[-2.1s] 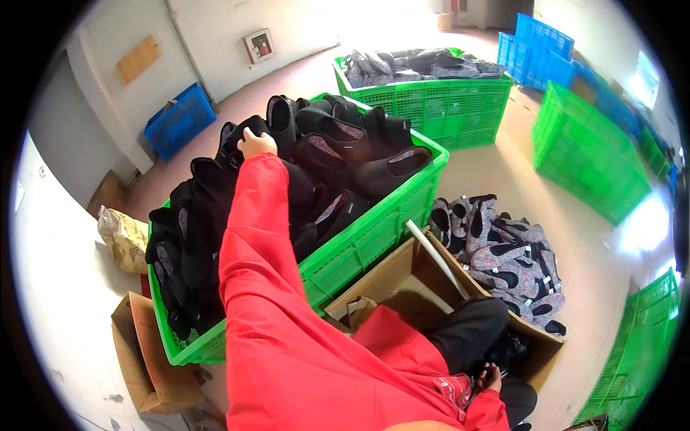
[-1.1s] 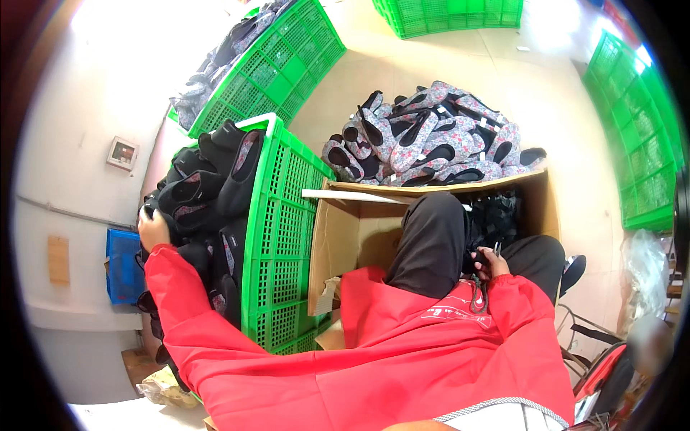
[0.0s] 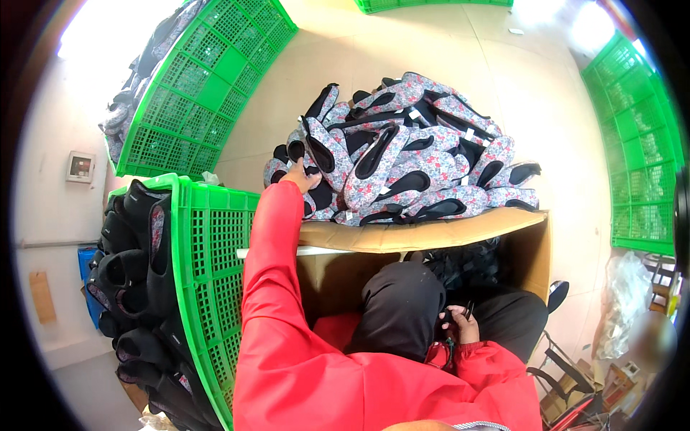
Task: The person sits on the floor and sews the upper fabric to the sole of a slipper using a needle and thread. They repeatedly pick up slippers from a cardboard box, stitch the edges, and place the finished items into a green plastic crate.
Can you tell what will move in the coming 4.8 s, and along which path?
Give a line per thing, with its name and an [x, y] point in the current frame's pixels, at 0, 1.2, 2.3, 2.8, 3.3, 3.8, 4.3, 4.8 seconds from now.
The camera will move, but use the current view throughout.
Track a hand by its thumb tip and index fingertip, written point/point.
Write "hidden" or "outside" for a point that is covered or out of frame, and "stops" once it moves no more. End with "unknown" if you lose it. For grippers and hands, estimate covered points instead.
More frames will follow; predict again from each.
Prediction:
floral and black slipper upper: [323, 154] [350, 157] [390, 272] [384, 391] [380, 393] [403, 385] [410, 393] [398, 391]
black thread snips: [467, 315] [464, 315] [472, 320] [456, 361] [454, 364] [460, 359] [480, 362] [473, 348]
left hand: [320, 175]/[301, 157] [353, 200]/[357, 194] [350, 269]/[353, 250] [362, 396]/[373, 379] [398, 381]/[420, 374] [408, 363]/[422, 357] [411, 372]/[434, 369] [427, 365]/[433, 366]
right hand: [457, 311]/[451, 308] [453, 313]/[449, 308] [459, 316]/[456, 309] [436, 366]/[435, 348] [434, 367]/[434, 355] [444, 362]/[440, 351] [460, 361]/[458, 356] [451, 349]/[451, 342]

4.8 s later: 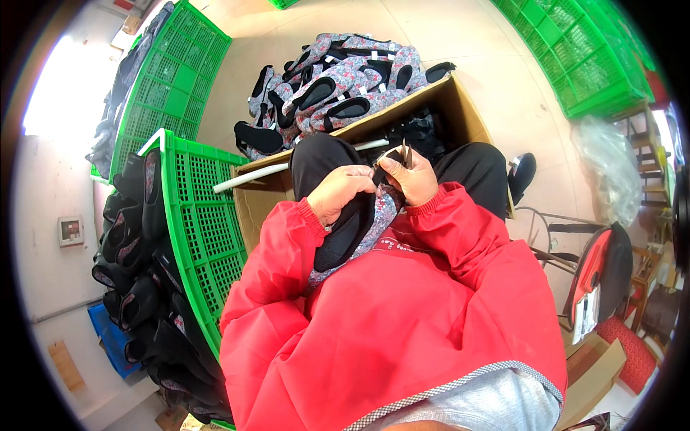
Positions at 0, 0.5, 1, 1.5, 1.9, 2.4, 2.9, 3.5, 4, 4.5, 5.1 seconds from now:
black thread snips: [406, 157] [437, 160] [416, 176] [409, 174] [408, 168] [410, 182] [396, 192] [382, 187] stops
left hand: [372, 189]/[379, 189] [373, 181]/[376, 184] [373, 177]/[375, 180] [374, 177]/[372, 178] [376, 179]/[378, 179] [370, 174]/[372, 175] [377, 172]/[379, 172] [380, 171]/[382, 173] stops
right hand: [383, 160]/[384, 160] [436, 158]/[416, 163] [397, 192]/[398, 183] [389, 186]/[390, 183] [391, 177]/[391, 174] [417, 169]/[409, 171] [393, 191]/[394, 194] [386, 186]/[387, 191] [387, 187]/[389, 191] stops

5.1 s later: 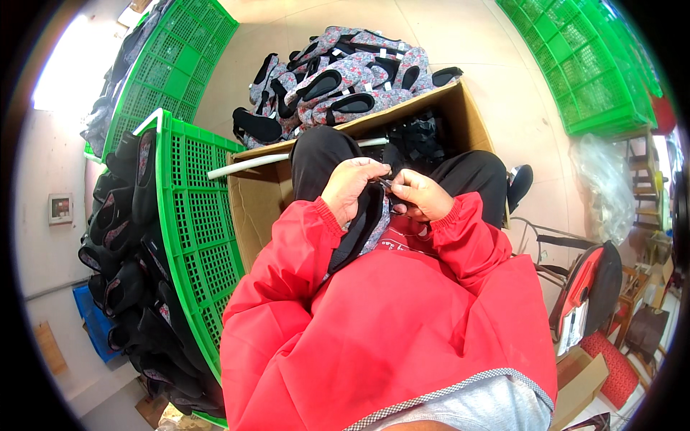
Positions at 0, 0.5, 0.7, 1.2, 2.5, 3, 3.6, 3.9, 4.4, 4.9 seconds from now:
floral and black slipper upper: [362, 224] [362, 226] [363, 228] [365, 229] [350, 227] [363, 227] [368, 236] [371, 250] [376, 239] [340, 212]
black thread snips: [388, 185] [401, 199] [398, 200] [388, 203] [391, 192] [379, 177] [401, 192] [405, 202] [390, 187] [382, 190]
left hand: [384, 168]/[387, 170] [366, 171]/[375, 160] [366, 197]/[380, 181] [368, 194]/[374, 187] [348, 198]/[345, 191] [364, 194]/[363, 177] [366, 205]/[375, 191] [369, 224]/[378, 210] [368, 215]/[394, 214] [337, 212]/[339, 179]
right hand: [394, 185]/[392, 189] [409, 199]/[403, 200] [406, 202]/[400, 203] [391, 212]/[393, 205] [375, 199]/[391, 177] [377, 191]/[382, 169] [398, 206]/[390, 185] [405, 224]/[390, 211] [381, 209]/[375, 201] [368, 207]/[364, 201]

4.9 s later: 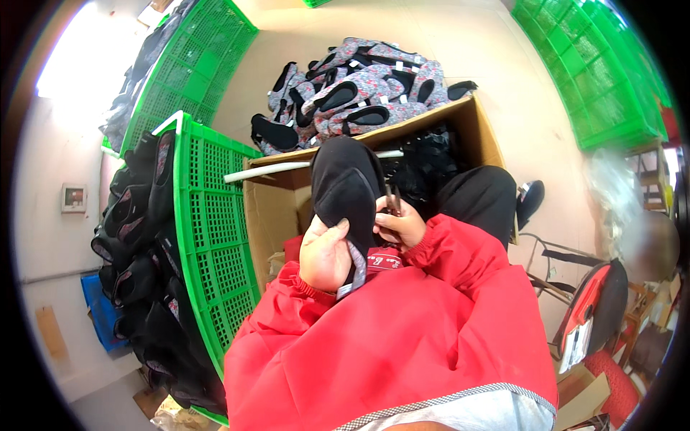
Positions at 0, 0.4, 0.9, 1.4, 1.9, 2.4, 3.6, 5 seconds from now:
floral and black slipper upper: [349, 221] [356, 219] [362, 224] [363, 225] [365, 229] [351, 234] stops
black thread snips: [392, 201] [388, 210] [391, 224] [390, 224] [386, 197] [401, 184] [377, 196] [366, 195]
left hand: [347, 221]/[350, 189] [364, 215]/[347, 168] [361, 215]/[342, 175] [361, 215]/[339, 178] [366, 218]/[336, 186] [339, 212]/[320, 189] [352, 168]/[350, 166] [357, 170]/[356, 170]
right hand: [378, 217]/[374, 212] [375, 232]/[376, 219] [380, 233]/[390, 228] [377, 235]/[383, 225] [365, 205]/[371, 196] [376, 195]/[379, 194] [374, 202]/[376, 195] [366, 202]/[371, 196]

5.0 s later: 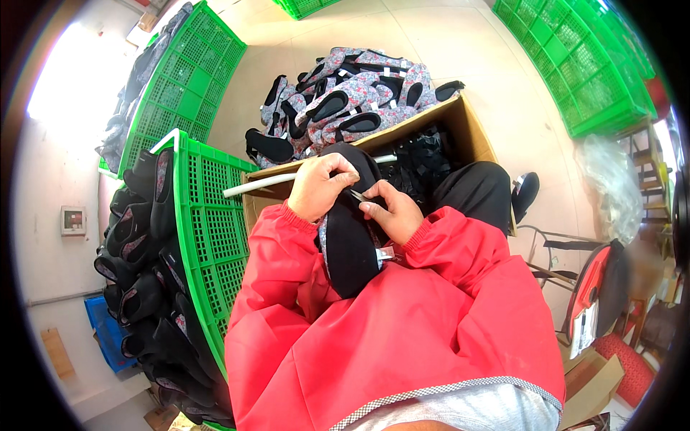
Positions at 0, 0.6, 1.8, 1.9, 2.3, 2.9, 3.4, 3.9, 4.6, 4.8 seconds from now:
floral and black slipper upper: [349, 239] [349, 240] [360, 230] [360, 231] [356, 233] [302, 212] [327, 214] [333, 204] [267, 198] [268, 197]
black thread snips: [363, 199] [365, 200] [388, 211] [388, 211] [395, 211] [392, 205] [394, 206] [411, 197] stops
left hand: [353, 175]/[352, 176] [357, 173]/[355, 173] [352, 216]/[340, 207] [352, 220]/[338, 215] [333, 226]/[326, 222] [279, 211]/[279, 202] [313, 221]/[308, 204] [347, 217]/[344, 213] [246, 196]/[252, 186] [247, 197]/[252, 186]
right hand: [364, 206]/[368, 200] [366, 207]/[370, 200] [375, 218]/[380, 210] [377, 218]/[382, 211] [382, 220]/[388, 213] [393, 219]/[390, 196] [379, 232]/[379, 209] [392, 205]/[388, 192] [397, 203]/[391, 200] [395, 205]/[390, 201]

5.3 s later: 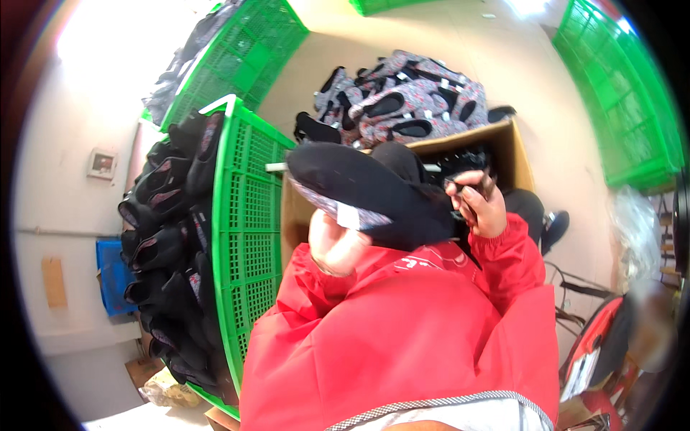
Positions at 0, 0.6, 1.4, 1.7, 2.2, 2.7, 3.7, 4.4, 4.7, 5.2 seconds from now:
floral and black slipper upper: [364, 196] [409, 252] [416, 255] [417, 254] [414, 257] [416, 259] [429, 259] [425, 255] [428, 251] [428, 246]
black thread snips: [482, 189] [438, 220] [441, 218] [424, 221] [417, 226] [415, 231] [415, 229] [434, 225] [452, 223] [453, 220]
left hand: [343, 206]/[363, 191] [346, 228]/[348, 218] [386, 227]/[382, 223] [386, 220]/[381, 218] [383, 215]/[384, 214] [384, 227]/[382, 225] [408, 215]/[400, 217] [420, 193]/[412, 192] [424, 165]/[429, 156] [403, 250]/[413, 257]
right hand: [463, 193]/[457, 185] [422, 227]/[418, 229] [429, 220]/[419, 225] [432, 220]/[413, 213] [420, 234]/[415, 226] [418, 236]/[413, 231] [419, 237]/[421, 226] [432, 236]/[432, 220] [435, 235]/[437, 220] [437, 231]/[439, 219]

